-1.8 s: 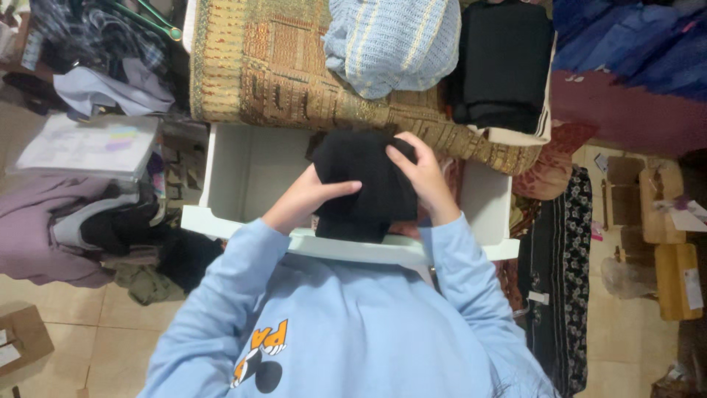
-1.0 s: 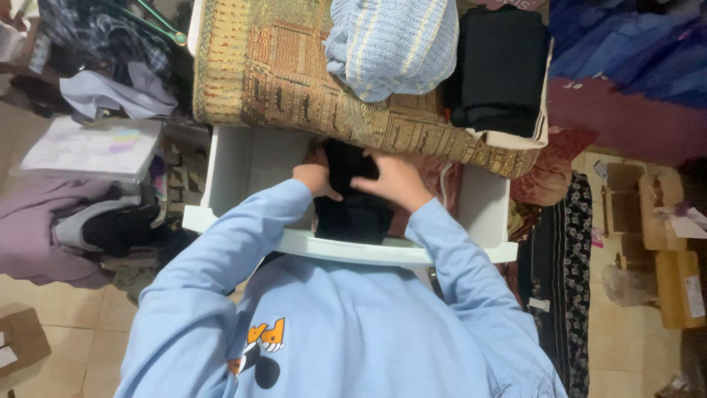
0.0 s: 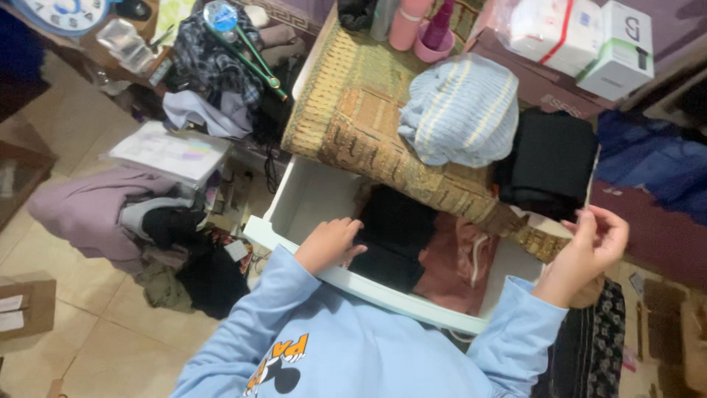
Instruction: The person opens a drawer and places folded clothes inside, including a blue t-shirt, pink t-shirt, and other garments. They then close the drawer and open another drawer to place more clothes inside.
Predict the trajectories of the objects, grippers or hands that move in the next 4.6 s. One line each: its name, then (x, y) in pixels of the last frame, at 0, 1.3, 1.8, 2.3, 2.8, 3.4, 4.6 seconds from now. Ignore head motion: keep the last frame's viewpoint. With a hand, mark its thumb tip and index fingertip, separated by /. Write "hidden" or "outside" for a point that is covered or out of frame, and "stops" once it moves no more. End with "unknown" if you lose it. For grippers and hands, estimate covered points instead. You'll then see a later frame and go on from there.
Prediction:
folded black garment: (552, 158) (562, 190) (393, 230) (395, 223) (373, 228) (358, 233) (420, 275)
left hand: (364, 250)/(358, 229) (351, 249)/(356, 243) (319, 205)/(343, 189) (347, 239)/(355, 211) (326, 213)/(350, 213) (341, 229)/(347, 226) (406, 280)/(379, 224)
right hand: (589, 214)/(595, 210) (596, 241)/(589, 226) (416, 259)/(450, 239) (438, 236)/(435, 213) (404, 233)/(417, 214) (395, 235)/(394, 218) (436, 271)/(441, 256)

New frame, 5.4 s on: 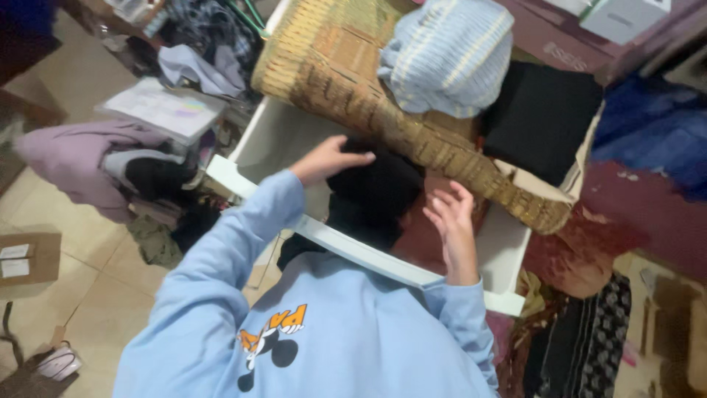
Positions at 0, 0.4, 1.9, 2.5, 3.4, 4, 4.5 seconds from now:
folded black garment: (378, 182) (376, 174) (393, 174) stops
light blue striped knit sweater: (447, 57) (447, 57) (447, 57) (455, 57) (293, 156) (278, 170) (391, 218)
left hand: (366, 158)/(359, 148) (369, 148)/(356, 143) (349, 210)/(370, 180) (338, 198)/(351, 170) (265, 170)/(288, 157) (250, 220)/(252, 211) (362, 229)/(373, 212)
right hand: (440, 201)/(452, 183) (471, 216)/(475, 202) (440, 124)/(486, 77) (455, 91)/(477, 57) (312, 232)/(343, 148) (359, 150)/(314, 159) (424, 240)/(415, 233)

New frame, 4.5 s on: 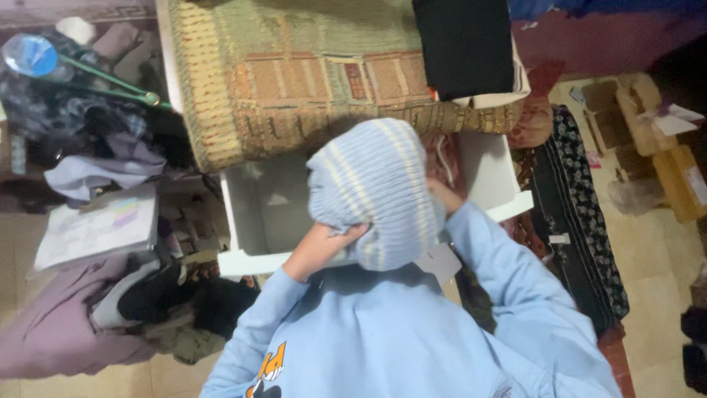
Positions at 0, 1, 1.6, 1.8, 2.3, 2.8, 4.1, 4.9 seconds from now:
folded black garment: (464, 46) (464, 46) (464, 46) (464, 46) (470, 31) (502, 66) (434, 157) (385, 187)
light blue striped knit sweater: (376, 193) (426, 176) (457, 161) stops
left hand: (363, 230)/(361, 205) (365, 212)/(350, 188) (354, 217)/(351, 193) (343, 215)/(344, 195) (345, 211)/(344, 194) (340, 201)/(345, 183) (421, 194)/(373, 149) (382, 194)/(367, 182)
right hand: (413, 192)/(402, 190) (427, 176)/(444, 165) (481, 92)/(484, 90) (484, 64)/(510, 58) (487, 65)/(514, 57) (503, 122)/(517, 79) (441, 163)/(437, 141) (403, 204)/(414, 155)

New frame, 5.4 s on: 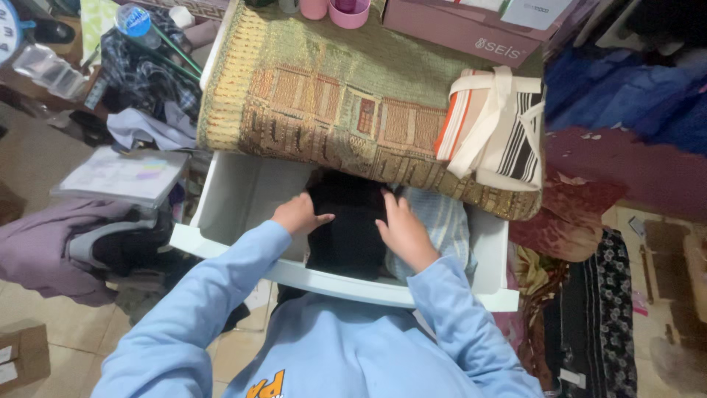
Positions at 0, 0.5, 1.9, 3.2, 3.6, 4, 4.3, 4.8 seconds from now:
cream striped tote bag: (494, 128) (494, 128) (494, 128) (452, 248) (433, 244) (434, 240) (435, 237) (444, 239)
left hand: (334, 216)/(306, 204) (343, 224)/(355, 173) (334, 259)/(360, 214) (423, 222)/(434, 216) (418, 227)/(421, 218) (417, 243)/(417, 224) (414, 268)/(414, 262) (441, 253)/(435, 226)
right hand: (378, 224)/(386, 192) (338, 232)/(353, 182) (491, 149)/(544, 147) (485, 275)/(486, 237) (460, 257)/(476, 252) (433, 249)/(461, 219) (426, 248)/(450, 202) (439, 252)/(458, 220)

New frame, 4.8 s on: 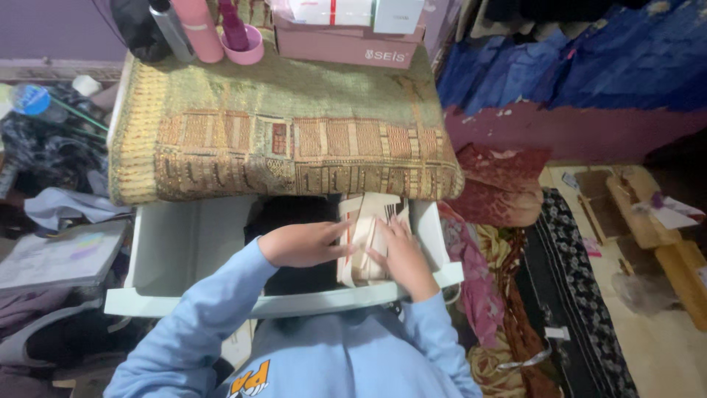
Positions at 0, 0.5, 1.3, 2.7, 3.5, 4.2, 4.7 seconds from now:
cream striped tote bag: (372, 238) (358, 231) stops
white plastic packet with red stripe: (329, 11) (329, 11) outside (219, 266) (228, 282) (219, 287) (198, 287)
left hand: (353, 250)/(351, 226) (259, 264)/(254, 242) (195, 265)/(198, 257) (183, 277)/(177, 241) (184, 276)/(179, 273) (172, 283)/(169, 283) (180, 278)/(173, 275)
right hand: (366, 250)/(378, 216) (368, 248)/(367, 218) outside/(348, 12) (226, 252)/(220, 260) (206, 276)/(209, 283) (208, 277)/(208, 283) (180, 206)/(168, 208)

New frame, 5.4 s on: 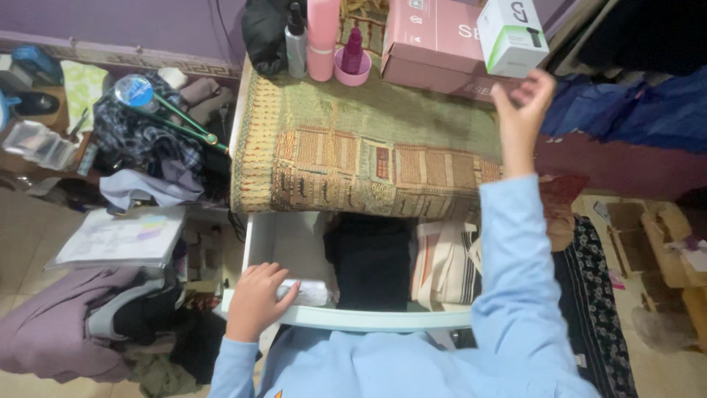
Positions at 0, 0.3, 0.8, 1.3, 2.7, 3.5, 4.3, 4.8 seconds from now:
white and green box: (513, 36) (506, 37) (403, 145) (297, 260) (297, 274) (294, 267) stops
pink SEIS shoebox: (442, 46) (442, 46) (442, 46) (442, 46) (442, 46) (442, 46) (447, 59) (451, 114)
left hand: (296, 284)/(285, 278) (297, 284)/(288, 285) (300, 284)/(289, 286) (294, 287)/(282, 293) (282, 302)/(272, 307) (286, 292)/(280, 293) (288, 287)/(284, 286) (290, 287)/(284, 286)
right hand: (494, 90)/(532, 70) (483, 66)/(531, 20) (449, 166)/(434, 146) (313, 266)/(316, 241) (312, 265)/(302, 257) (463, 76)/(469, 66) (511, 72)/(501, 79) (492, 168)/(489, 164)

